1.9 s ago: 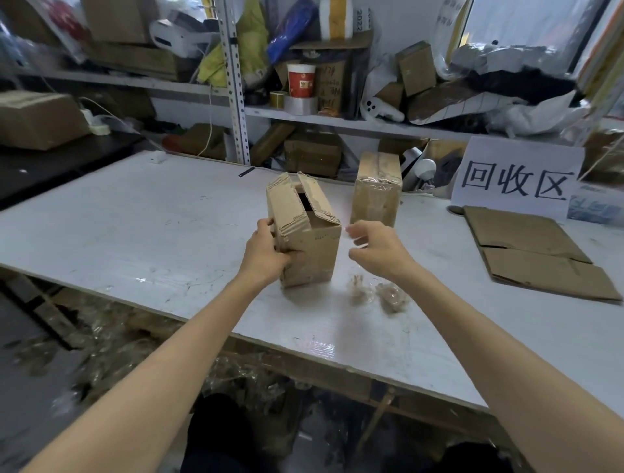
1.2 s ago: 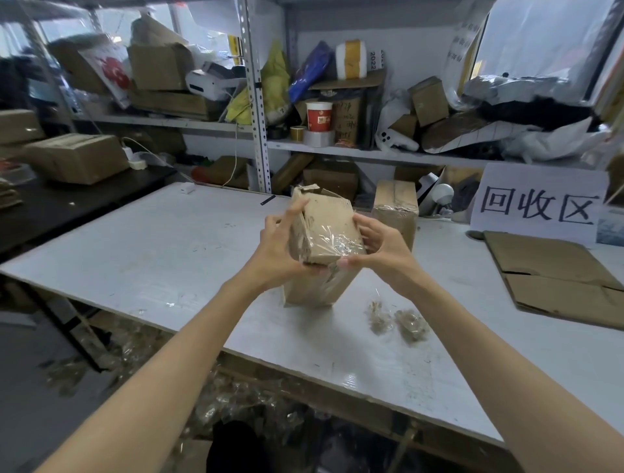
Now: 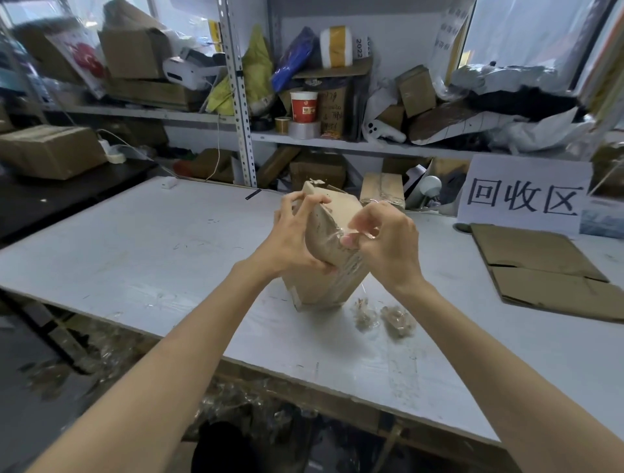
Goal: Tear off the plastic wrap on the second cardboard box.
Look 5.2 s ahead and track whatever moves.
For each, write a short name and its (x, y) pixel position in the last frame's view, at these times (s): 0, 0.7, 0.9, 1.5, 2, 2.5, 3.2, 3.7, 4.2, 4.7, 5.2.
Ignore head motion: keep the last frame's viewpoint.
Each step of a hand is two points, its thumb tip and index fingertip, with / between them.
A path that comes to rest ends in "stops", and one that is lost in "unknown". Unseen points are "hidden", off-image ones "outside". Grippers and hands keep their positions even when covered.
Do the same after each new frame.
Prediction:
worn cardboard box with loose flaps: (323, 249) (308, 269) (309, 270) (305, 268) (312, 251) (312, 254) (329, 255) (323, 259) (328, 265) (330, 256) (323, 249)
long crumpled clear plastic tape: (343, 239) (336, 236) (337, 234) (346, 233) (343, 245) (348, 248) (366, 258) (360, 257) (356, 251) (355, 256) (348, 247)
left hand: (338, 269)/(331, 203) (337, 259)/(331, 212) (341, 264)/(337, 211) (329, 254)/(317, 207) (338, 253)/(312, 213) (323, 252)/(314, 212) (345, 258)/(335, 227) (327, 247)/(316, 225) (312, 229)/(302, 218) (326, 232)/(309, 213) (309, 214)/(295, 200)
right hand: (340, 239)/(352, 230) (337, 228)/(332, 208) (337, 231)/(332, 224) (366, 225)/(360, 229) (337, 230)/(347, 230) (369, 241)/(372, 192) (364, 242)/(373, 249) (377, 254)/(375, 247) (372, 233)/(374, 231) (345, 234)/(352, 229) (347, 243)/(344, 224)

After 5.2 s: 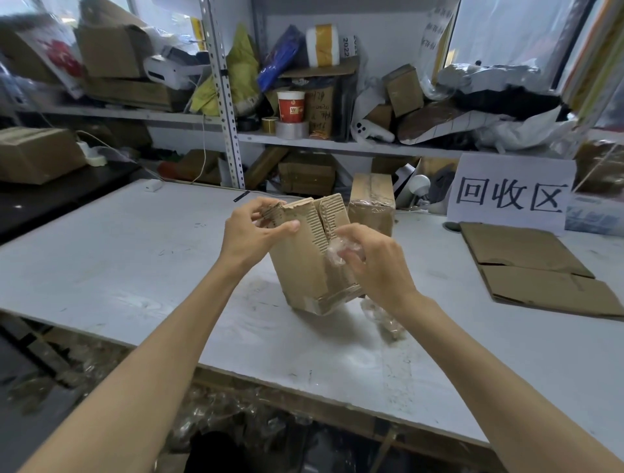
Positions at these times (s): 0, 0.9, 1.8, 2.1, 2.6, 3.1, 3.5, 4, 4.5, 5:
worn cardboard box with loose flaps: (314, 254) (307, 249) (297, 251) (298, 251) (299, 247) (297, 245) (301, 245) (322, 243) (338, 239) (313, 276)
long crumpled clear plastic tape: (339, 252) (327, 250) (313, 259) (307, 247) (304, 269) (304, 261) (308, 270) (348, 269) (361, 253) (338, 265)
left hand: (299, 218)/(284, 204) (302, 238)/(263, 195) (288, 237)/(256, 197) (286, 238)/(255, 200) (289, 243)/(258, 203) (291, 240)/(259, 204) (291, 238)/(261, 202) (324, 264)/(324, 224) (333, 280)/(339, 217) (312, 281)/(323, 241)
right hand: (339, 248)/(335, 228) (321, 252)/(330, 242) (312, 253)/(309, 254) (308, 233)/(313, 235) (305, 269)/(305, 268) (308, 252)/(308, 252) (312, 262)/(303, 266) (346, 262)/(343, 267) (352, 259)/(360, 242) (344, 263)/(340, 249)

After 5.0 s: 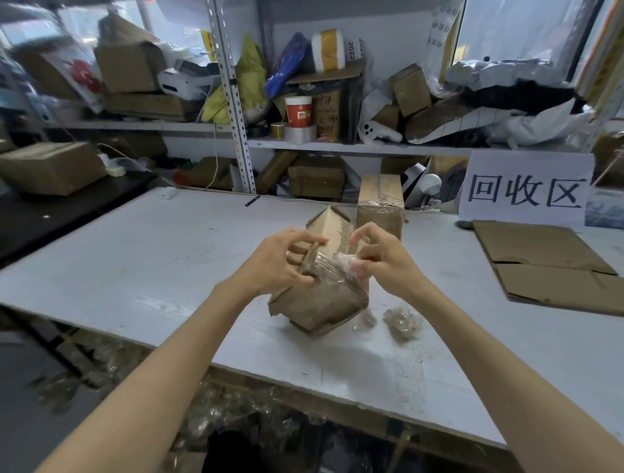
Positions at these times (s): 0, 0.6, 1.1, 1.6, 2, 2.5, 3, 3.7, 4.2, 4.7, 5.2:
worn cardboard box with loose flaps: (322, 276) (329, 275) (324, 274) (326, 273) (325, 273) (333, 273) (340, 271) (333, 264) (328, 266) (322, 265) (323, 266)
long crumpled clear plastic tape: (346, 265) (340, 267) (326, 260) (328, 258) (318, 253) (327, 252) (342, 260) (344, 262) (360, 267) (385, 269) (421, 299)
left hand: (321, 282)/(331, 242) (336, 282)/(340, 239) (333, 278)/(333, 236) (332, 277)/(335, 237) (336, 275)/(334, 235) (346, 277)/(344, 235) (359, 273)/(359, 232) (331, 290)/(329, 230) (343, 268)/(344, 242) (350, 266)/(340, 241) (349, 263)/(340, 238)
right hand: (352, 263)/(347, 250) (339, 263)/(344, 260) (335, 253)/(335, 245) (352, 255)/(346, 259) (328, 245)/(336, 237) (337, 243)/(344, 254) (363, 257)/(362, 263) (355, 263)/(366, 265) (377, 258)/(367, 250) (378, 266)/(387, 257) (417, 291)/(410, 283)

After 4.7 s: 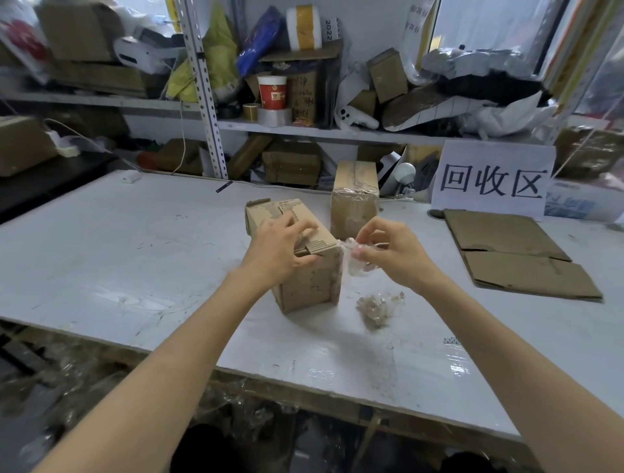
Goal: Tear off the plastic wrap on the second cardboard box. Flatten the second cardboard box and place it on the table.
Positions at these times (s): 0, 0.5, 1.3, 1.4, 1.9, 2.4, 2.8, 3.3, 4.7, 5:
worn cardboard box with loose flaps: (295, 254) (296, 254) (295, 256) (293, 256) (289, 250) (261, 194) (283, 198) (313, 205) (308, 198) (309, 201)
long crumpled clear plastic tape: (357, 257) (387, 283) (378, 302) (388, 307) stops
left hand: (324, 254)/(314, 228) (322, 251)/(314, 226) (324, 258)/(312, 225) (319, 261)/(312, 223) (284, 229)/(259, 206) (212, 176)/(219, 169) (232, 176)/(247, 164) (304, 214)/(257, 179) (224, 160)/(243, 172) (232, 173)/(256, 177)
right hand: (352, 254)/(361, 245) (391, 279)/(383, 271) (384, 300)/(367, 276) (379, 294)/(364, 273) (287, 232)/(315, 224) (294, 239)/(302, 219) (315, 201)/(342, 174) (343, 211)/(368, 191) (381, 162)/(361, 170) (383, 152)/(368, 181)

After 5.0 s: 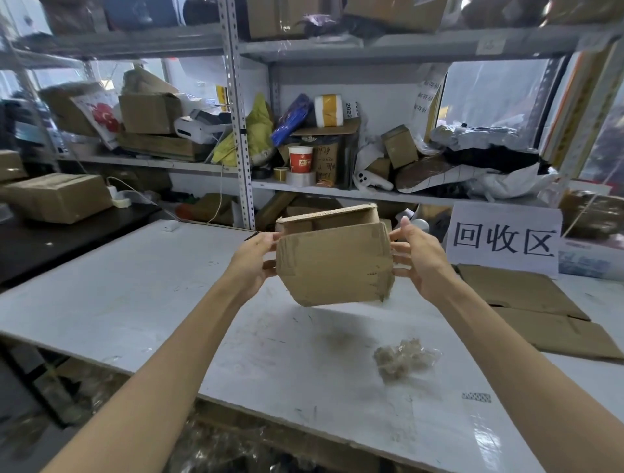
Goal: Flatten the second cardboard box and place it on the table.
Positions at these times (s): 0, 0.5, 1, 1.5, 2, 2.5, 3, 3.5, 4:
worn cardboard box with loose flaps: (334, 256) (345, 252) (338, 254) (334, 224) (334, 241) (435, 262) (534, 288) (536, 304) (533, 298)
left hand: (272, 231)/(290, 235) (325, 270)/(298, 214) (329, 244)/(284, 220) (312, 211)/(305, 210) (325, 237)/(323, 226) (400, 253)/(381, 229) (497, 298)/(473, 264) (504, 312)/(486, 292) (460, 310)/(447, 293)
right hand: (397, 218)/(385, 240) (364, 265)/(392, 246) (386, 250)/(382, 245) (387, 250)/(382, 217) (344, 260)/(343, 246) (467, 285)/(497, 254) (568, 307)/(589, 282) (562, 318)/(584, 306) (511, 306)/(520, 308)

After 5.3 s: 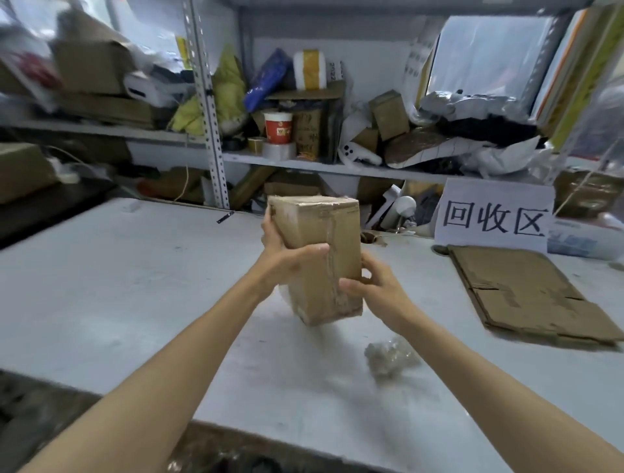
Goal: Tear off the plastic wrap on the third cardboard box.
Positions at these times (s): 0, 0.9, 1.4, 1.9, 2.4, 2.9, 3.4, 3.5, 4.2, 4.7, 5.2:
sealed, tape-wrapped cardboard box: (318, 257) (305, 286) (304, 287) (296, 286) (294, 283) (289, 266) (296, 277) (299, 276) (299, 282) (298, 282) (292, 285)
short strip of clear tape: hidden (338, 275) (341, 274) (338, 279) (336, 283) (340, 274) (349, 287) (349, 288) (353, 278) (343, 267) (368, 267)
left hand: (332, 246)/(275, 202) (324, 311)/(280, 207) (322, 314)/(275, 204) (315, 313)/(268, 208) (313, 308)/(267, 216) (338, 293)/(270, 203) (355, 298)/(283, 208) (361, 299)/(296, 202) (351, 294)/(283, 206) (350, 295)/(284, 202) (316, 276)/(275, 202)
right hand: (341, 284)/(340, 257) (339, 287)/(338, 271) (340, 276)/(340, 273) (356, 281)/(349, 285) (349, 282)/(344, 284) (326, 269)/(342, 260) (350, 291)/(346, 279) (351, 295)/(349, 280) (346, 271)/(352, 272) (330, 264)/(340, 249) (382, 276)/(381, 268)

